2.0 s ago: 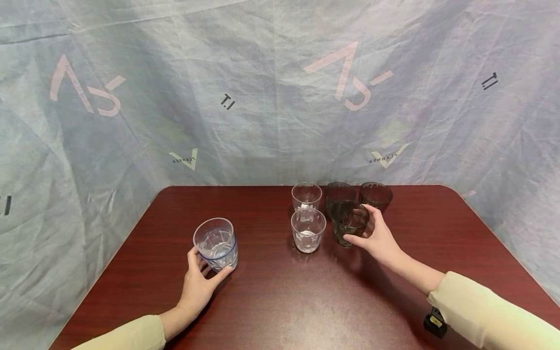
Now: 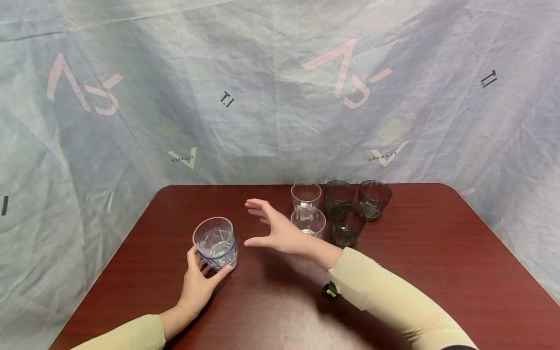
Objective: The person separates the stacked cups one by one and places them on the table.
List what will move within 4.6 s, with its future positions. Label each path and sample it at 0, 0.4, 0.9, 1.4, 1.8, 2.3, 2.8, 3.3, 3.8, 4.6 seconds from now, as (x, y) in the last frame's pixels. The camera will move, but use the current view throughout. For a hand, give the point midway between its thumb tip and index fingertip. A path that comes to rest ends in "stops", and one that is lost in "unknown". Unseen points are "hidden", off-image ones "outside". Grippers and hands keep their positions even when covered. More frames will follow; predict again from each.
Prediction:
clear faceted cup: (214, 239) (214, 239) (215, 239) (215, 239) (215, 238) (215, 228) (238, 202) (284, 195) (346, 203) (399, 216)
right hand: (247, 222) (229, 230) (220, 236) (220, 236) (220, 237) (222, 224) (245, 199) (292, 192) (354, 203) (408, 216)

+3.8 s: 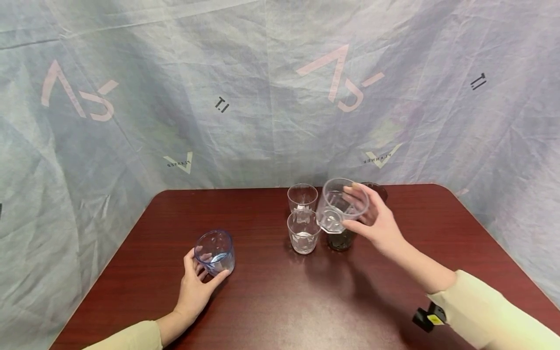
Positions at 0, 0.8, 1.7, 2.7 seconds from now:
clear faceted cup: (341, 205) (394, 217) (380, 226) (380, 225)
blue translucent cup: (215, 253) (215, 253) (215, 253) (242, 244)
left hand: (214, 260) (214, 258) (215, 258) (243, 250)
right hand: (349, 204) (403, 217) (389, 224) (388, 225)

